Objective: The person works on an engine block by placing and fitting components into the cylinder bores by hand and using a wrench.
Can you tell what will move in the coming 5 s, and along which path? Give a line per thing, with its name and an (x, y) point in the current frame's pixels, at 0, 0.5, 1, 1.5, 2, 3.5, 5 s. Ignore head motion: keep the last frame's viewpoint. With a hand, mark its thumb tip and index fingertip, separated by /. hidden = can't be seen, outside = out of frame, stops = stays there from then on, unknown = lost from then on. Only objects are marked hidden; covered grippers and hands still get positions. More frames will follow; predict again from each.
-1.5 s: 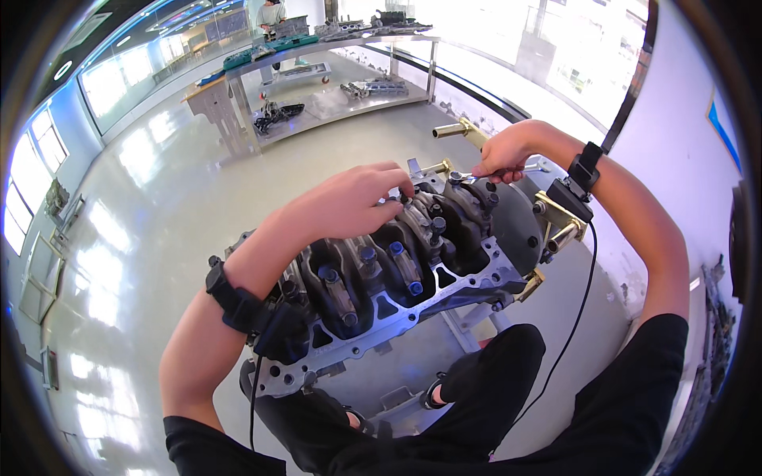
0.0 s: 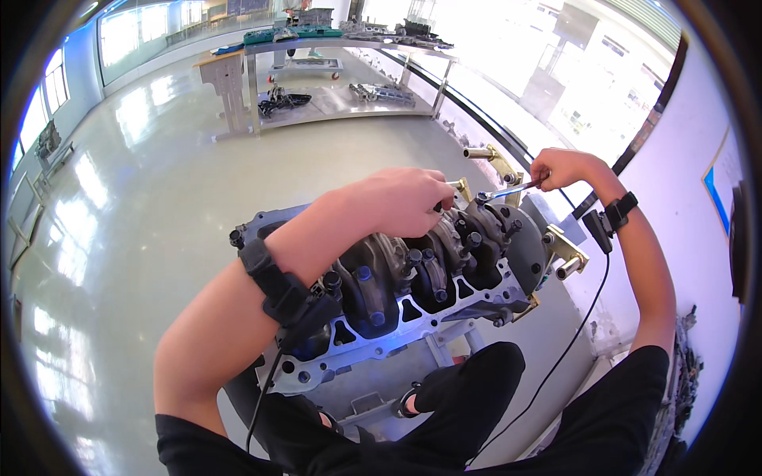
silver wrench: (514, 189) (502, 168) (482, 160) (440, 166) (438, 194) (516, 222) (542, 236)
left hand: (432, 214)/(441, 208) (441, 217)/(442, 212) (456, 220)/(445, 209) (451, 224)/(442, 196) (428, 250)/(410, 224) (423, 241)/(417, 222) (423, 203)/(435, 196)
right hand: (544, 188)/(538, 183) (518, 148)/(509, 146) (462, 121)/(456, 119) (403, 144)/(390, 146) (422, 183)/(408, 172) (553, 254)/(546, 241) (531, 270)/(533, 273)

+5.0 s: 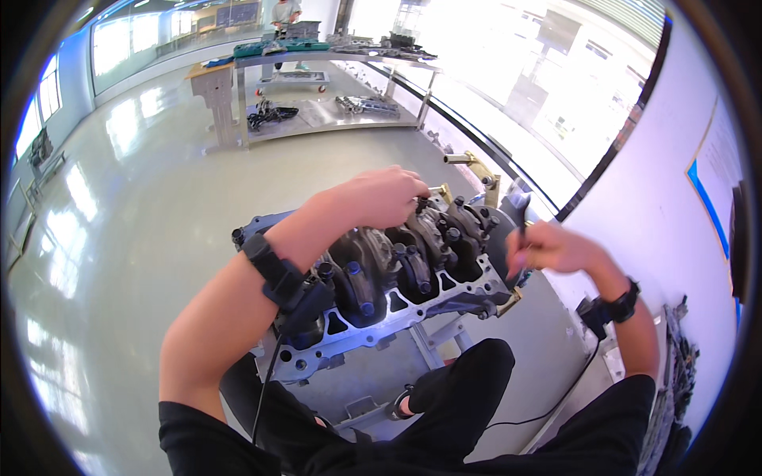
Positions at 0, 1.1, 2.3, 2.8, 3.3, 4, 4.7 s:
silver wrench: (522, 232) (355, 388) (345, 392) stops
left hand: (410, 206)/(421, 199) (410, 197)/(385, 190) (411, 199)/(382, 190) stops
right hand: (512, 264)/(515, 266) (373, 378)/(372, 370) (370, 378)/(363, 373) stops

